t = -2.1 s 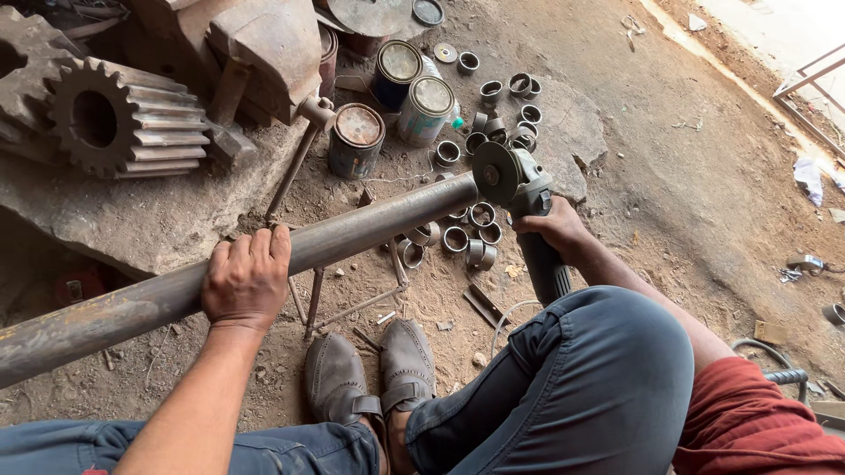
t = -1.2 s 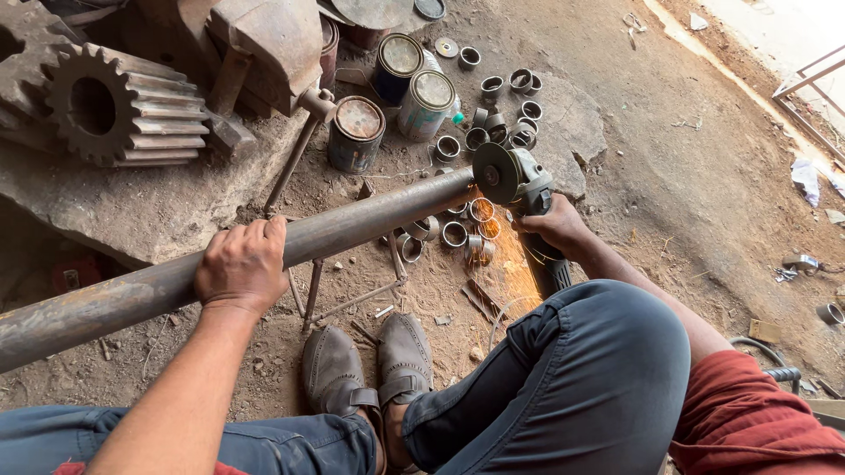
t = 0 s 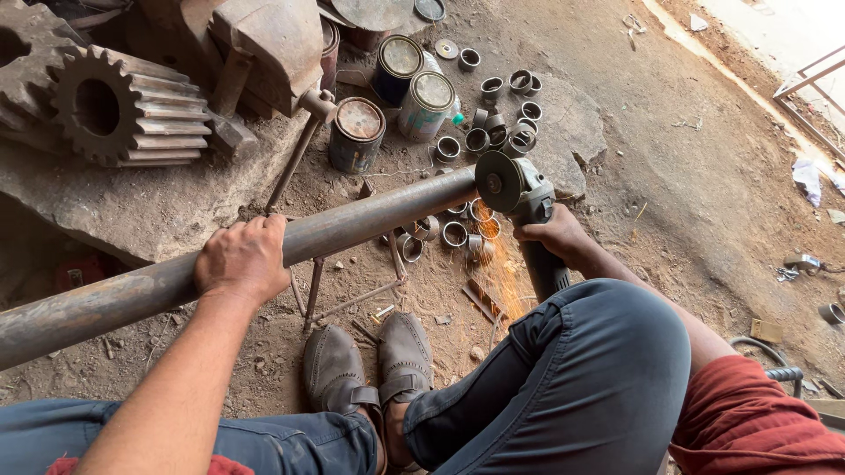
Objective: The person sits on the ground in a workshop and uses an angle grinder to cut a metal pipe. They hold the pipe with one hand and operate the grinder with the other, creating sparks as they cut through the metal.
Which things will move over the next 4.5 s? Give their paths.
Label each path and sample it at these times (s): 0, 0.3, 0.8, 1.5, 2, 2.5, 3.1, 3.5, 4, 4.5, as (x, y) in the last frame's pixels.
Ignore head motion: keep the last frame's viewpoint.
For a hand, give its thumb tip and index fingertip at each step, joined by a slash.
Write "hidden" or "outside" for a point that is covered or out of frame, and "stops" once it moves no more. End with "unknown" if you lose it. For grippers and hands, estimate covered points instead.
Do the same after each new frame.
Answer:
left hand: (270, 263)/(269, 239) (272, 266)/(269, 242) (263, 266)/(267, 249) (269, 251)/(265, 238) (267, 259)/(265, 239) (268, 275)/(268, 244) (276, 279)/(278, 238) (276, 281)/(279, 244) (273, 277)/(283, 255) (279, 275)/(287, 248)

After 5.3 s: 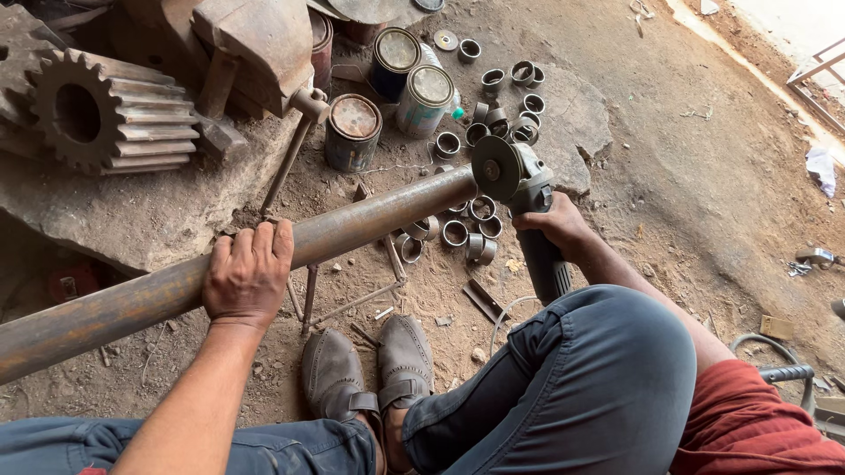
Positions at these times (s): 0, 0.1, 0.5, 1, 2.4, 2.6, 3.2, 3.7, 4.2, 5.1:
left hand: (270, 239)/(276, 218) (270, 241)/(276, 219) (268, 233)/(274, 218) (264, 260)/(268, 237) (276, 280)/(279, 232) (277, 281)/(282, 229) (276, 281)/(284, 239) (269, 241)/(272, 227) (271, 246)/(269, 229) (274, 268)/(269, 244)

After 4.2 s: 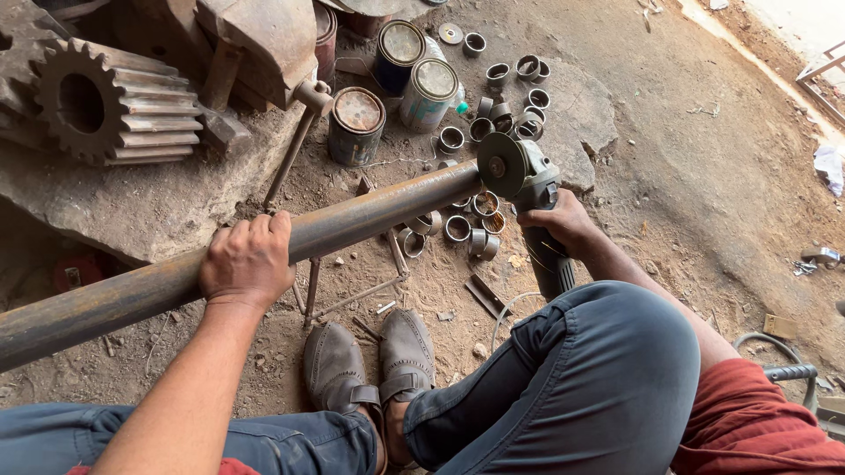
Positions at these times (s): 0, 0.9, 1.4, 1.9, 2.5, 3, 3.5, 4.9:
left hand: (275, 240)/(273, 223) (278, 262)/(273, 237) (282, 269)/(277, 237) (285, 274)/(281, 233) (285, 273)/(287, 235) (281, 272)/(290, 238) (282, 271)/(289, 247) (284, 272)/(281, 229)

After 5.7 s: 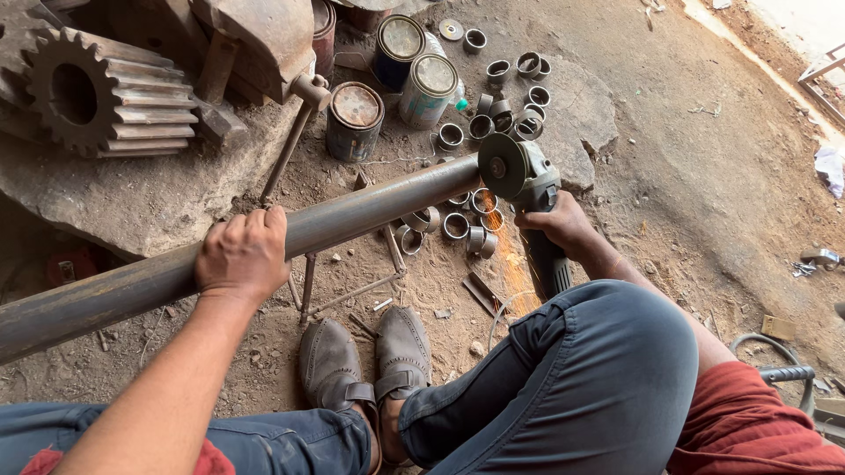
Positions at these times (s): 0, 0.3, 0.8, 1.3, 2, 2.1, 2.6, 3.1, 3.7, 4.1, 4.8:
angle grinder: (533, 195) (533, 198) (533, 202) (535, 204) (536, 210) stops
left hand: (264, 235)/(265, 224) (269, 256)/(266, 240) (280, 267)/(281, 227) (269, 241)/(268, 216) (264, 249)/(267, 233) (264, 253)/(266, 234) (280, 265)/(276, 226) (263, 233)/(270, 228) (270, 252)/(272, 231) (279, 267)/(277, 233) (269, 232)/(274, 227)
right hand: (520, 223)/(523, 214) (520, 226)/(525, 213) (521, 228)/(524, 219) (523, 231)/(527, 218) (523, 236)/(530, 222) (524, 236)/(535, 219) (523, 239)/(532, 223) (525, 237)/(534, 219) (524, 237)/(539, 220) (524, 240)/(536, 224) (525, 238)/(530, 222)

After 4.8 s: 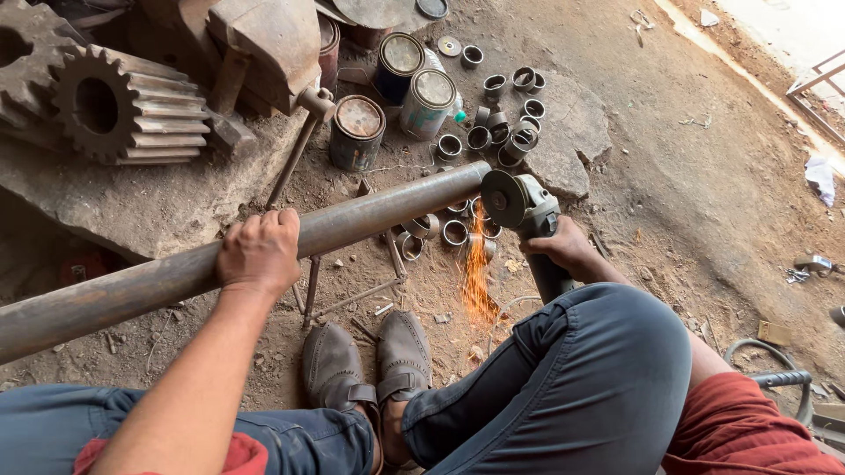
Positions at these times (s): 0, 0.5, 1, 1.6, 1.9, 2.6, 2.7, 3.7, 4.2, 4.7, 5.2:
left hand: (275, 239)/(280, 235) (275, 254)/(280, 237) (288, 271)/(287, 236) (288, 269)/(289, 240) (277, 254)/(282, 218) (272, 254)/(276, 239) (272, 254)/(276, 238) (288, 272)/(288, 240) (288, 273)/(279, 237) (267, 247)/(272, 239) (279, 266)/(279, 239)

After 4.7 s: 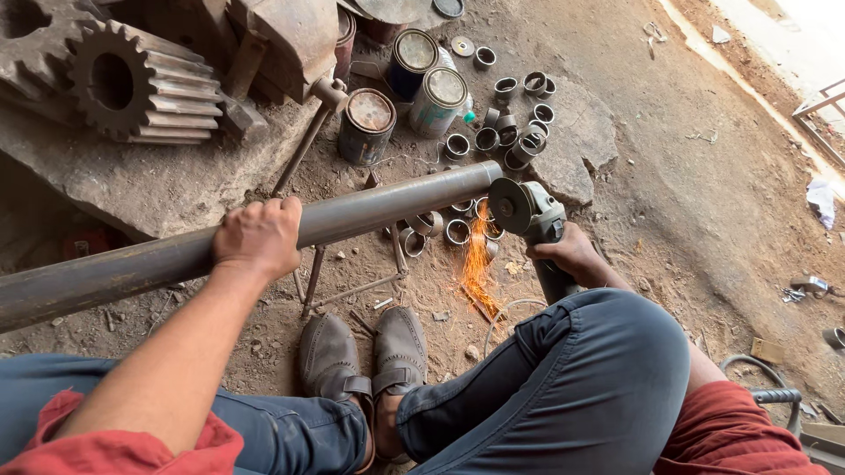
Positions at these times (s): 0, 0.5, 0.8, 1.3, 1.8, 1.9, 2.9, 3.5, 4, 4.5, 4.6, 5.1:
left hand: (276, 234)/(281, 226) (287, 253)/(289, 226) (292, 261)/(292, 226) (291, 258)/(293, 231) (289, 214)/(291, 200) (282, 217)/(287, 208) (290, 254)/(287, 228) (292, 259)/(294, 229) (296, 253)/(283, 221) (281, 240)/(280, 224) (286, 247)/(280, 226) (295, 255)/(288, 218)

